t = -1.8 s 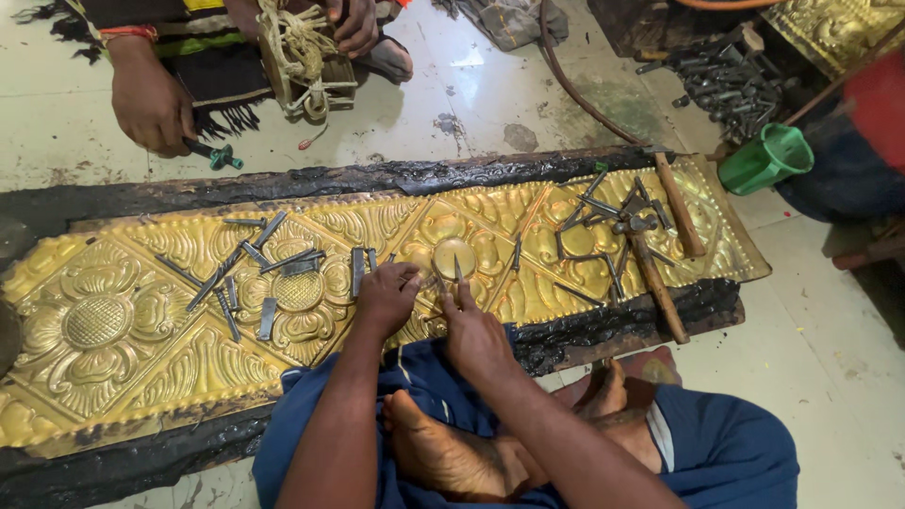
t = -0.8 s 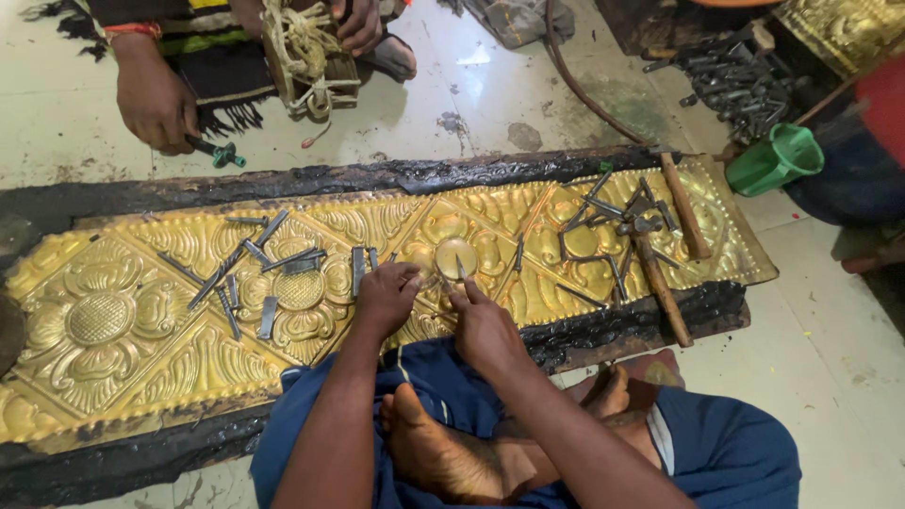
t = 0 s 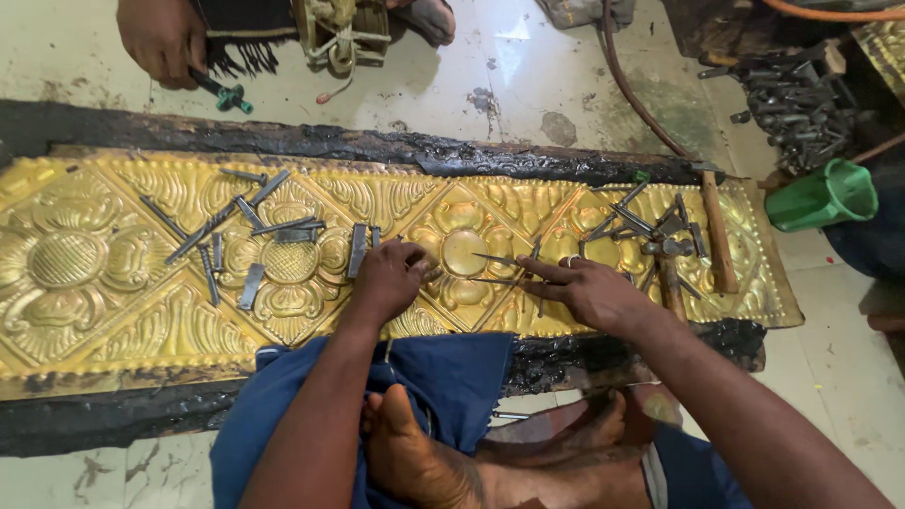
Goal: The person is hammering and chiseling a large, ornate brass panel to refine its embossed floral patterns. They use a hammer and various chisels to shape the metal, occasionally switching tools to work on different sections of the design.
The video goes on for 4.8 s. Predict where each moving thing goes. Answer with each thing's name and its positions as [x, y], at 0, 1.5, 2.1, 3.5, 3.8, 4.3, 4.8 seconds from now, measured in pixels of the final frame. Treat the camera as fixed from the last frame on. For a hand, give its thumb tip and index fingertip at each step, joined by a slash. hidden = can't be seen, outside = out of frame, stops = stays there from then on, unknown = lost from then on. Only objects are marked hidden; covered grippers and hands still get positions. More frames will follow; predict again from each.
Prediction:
metal divider compass: [515, 271] [508, 256] [505, 222] stops
right hand: [570, 301]/[522, 282] [566, 273]/[519, 267] [553, 227]/[512, 223] [553, 221]/[509, 229] [557, 218]/[511, 228] stops

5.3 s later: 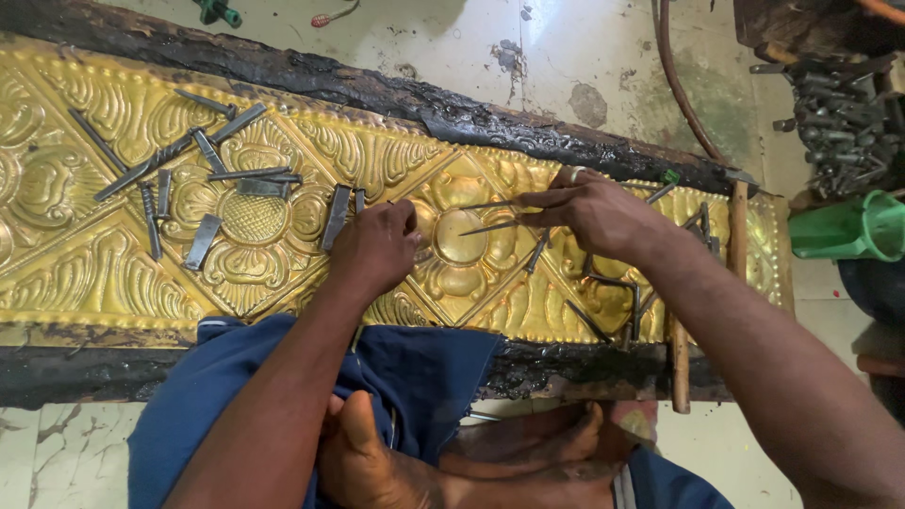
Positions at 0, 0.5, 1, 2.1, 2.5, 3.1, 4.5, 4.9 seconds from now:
metal divider compass: [506, 213] [511, 251] [515, 257] [503, 255] [537, 259] [483, 278] [447, 279] [446, 285]
right hand: [579, 216]/[521, 226] [583, 281]/[533, 270] [578, 291]/[531, 270] [574, 290]/[520, 269] [571, 308]/[554, 276] [485, 329]/[488, 296] [430, 336]/[434, 289] [430, 337]/[432, 297]

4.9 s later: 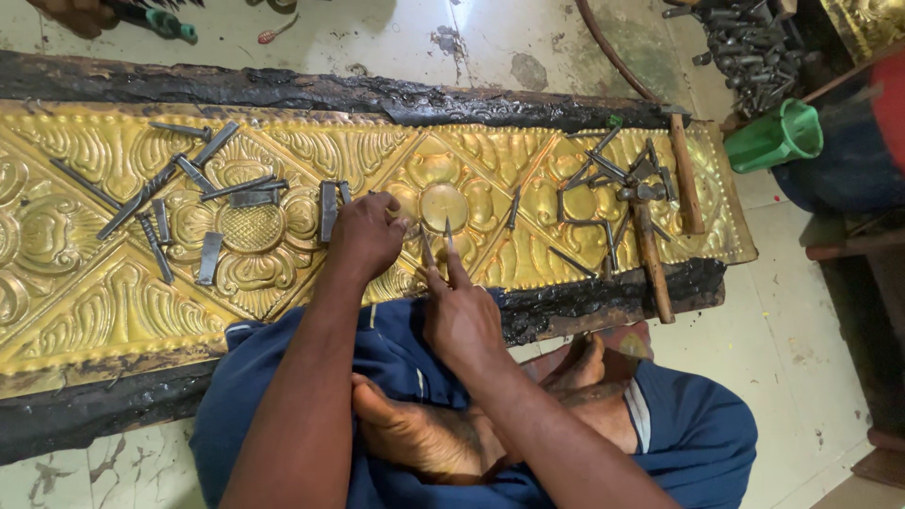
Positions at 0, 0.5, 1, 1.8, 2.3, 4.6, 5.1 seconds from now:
metal divider compass: [438, 252] [433, 246] [435, 248] [388, 230] [376, 242] stops
left hand: [404, 221]/[392, 210] [405, 224]/[395, 215] [405, 224]/[396, 216] [367, 227]/[355, 219] [278, 206]/[263, 200] unknown
right hand: [437, 299]/[429, 264] [440, 297]/[432, 260] [442, 301]/[438, 263] [442, 273]/[446, 261] [740, 377]/[760, 365] outside outside

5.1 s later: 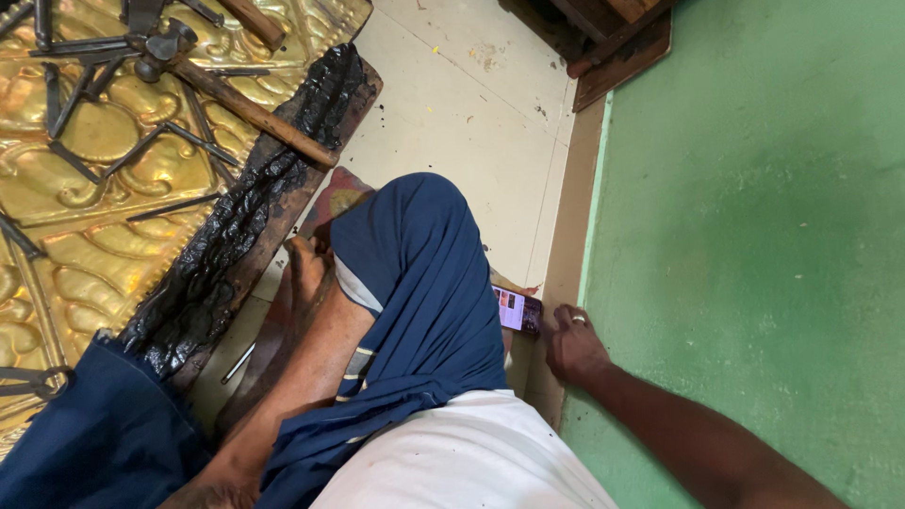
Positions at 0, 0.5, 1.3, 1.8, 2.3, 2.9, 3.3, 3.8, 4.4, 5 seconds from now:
metal divider compass: [17, 380] [17, 380] [17, 380] [17, 380] [17, 380] [17, 380] [17, 380] [6, 361] [110, 130] [95, 129]
right hand: [550, 352]/[541, 313] [508, 336]/[502, 276] [135, 480]/outside outside outside [348, 219]/[345, 176] [231, 184]/[209, 111] outside [68, 202]/[69, 187] [97, 142]/[97, 137]

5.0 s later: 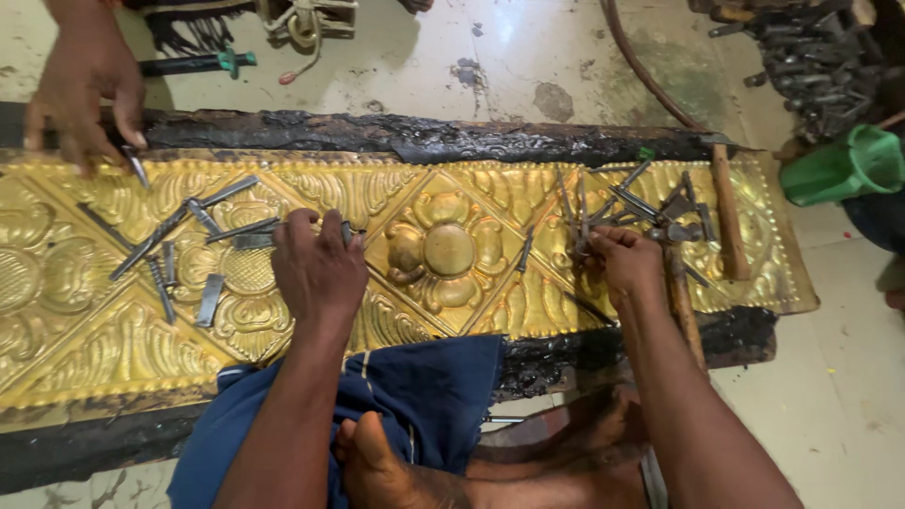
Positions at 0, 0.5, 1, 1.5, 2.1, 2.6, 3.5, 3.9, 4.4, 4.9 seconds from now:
metal divider compass: [575, 219] [555, 213] stops
small hammer with light wooden handle: [727, 209] [727, 209] [727, 209] [727, 209] [727, 209] [727, 209] [727, 209] [721, 181] [751, 181] [530, 382]
ball-peen hammer with dark wooden handle: [683, 304] [683, 304] [683, 304] [691, 298] [701, 291] [745, 299] [727, 302] stops
thin steel punch: [525, 250] [519, 252] hidden hidden hidden hidden hidden [402, 256] [374, 248] [397, 212]
slim pointed steel chisel: [353, 232] [342, 235] [349, 237] [349, 239] [349, 240] [351, 249] [341, 248] stops
left hand: [360, 241]/[335, 218] [358, 243]/[341, 222] [362, 248]/[344, 232] [360, 243]/[345, 236] [360, 248]/[350, 239] [370, 247]/[362, 237] [419, 263]/[441, 252] [409, 276]/[406, 222] [372, 224]/[364, 218] [402, 221]/[398, 209]
right hand: [593, 234]/[593, 231] [511, 259]/[521, 255] [612, 279]/[617, 275] [618, 243]/[619, 224] [688, 296]/[702, 285] [717, 263]/[731, 253] [469, 297]/[464, 291] [706, 198]/[731, 190] [745, 197]/[759, 205] [537, 427]/[529, 400]

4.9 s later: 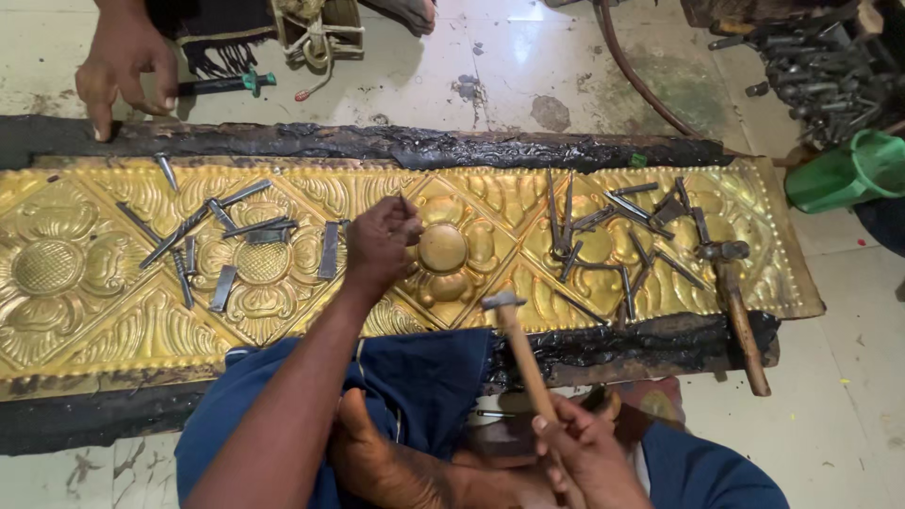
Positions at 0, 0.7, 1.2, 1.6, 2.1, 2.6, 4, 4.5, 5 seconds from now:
small hammer with light wooden handle: [532, 379] [538, 363] [547, 333] [527, 293] [489, 244] [520, 250] [502, 301] [498, 327] [499, 325]
thin steel punch: [412, 215] [449, 223] [452, 222] [454, 222] [456, 222] [452, 218] [447, 200] [291, 249] [320, 268]
left hand: [417, 224]/[414, 213] [444, 228]/[452, 222] [440, 226]/[451, 221] [440, 228]/[451, 221] [437, 230]/[451, 221] [437, 225]/[447, 219] [435, 213]/[432, 205] [284, 255]/[265, 242] [141, 263]/[142, 228]
right hand: [540, 425]/[535, 400] [548, 420]/[548, 376] [558, 395]/[566, 356] [550, 362]/[562, 306] [525, 324]/[532, 276] [546, 326]/[561, 280] [528, 364]/[538, 321] [517, 371]/[521, 334] [515, 374]/[521, 336]

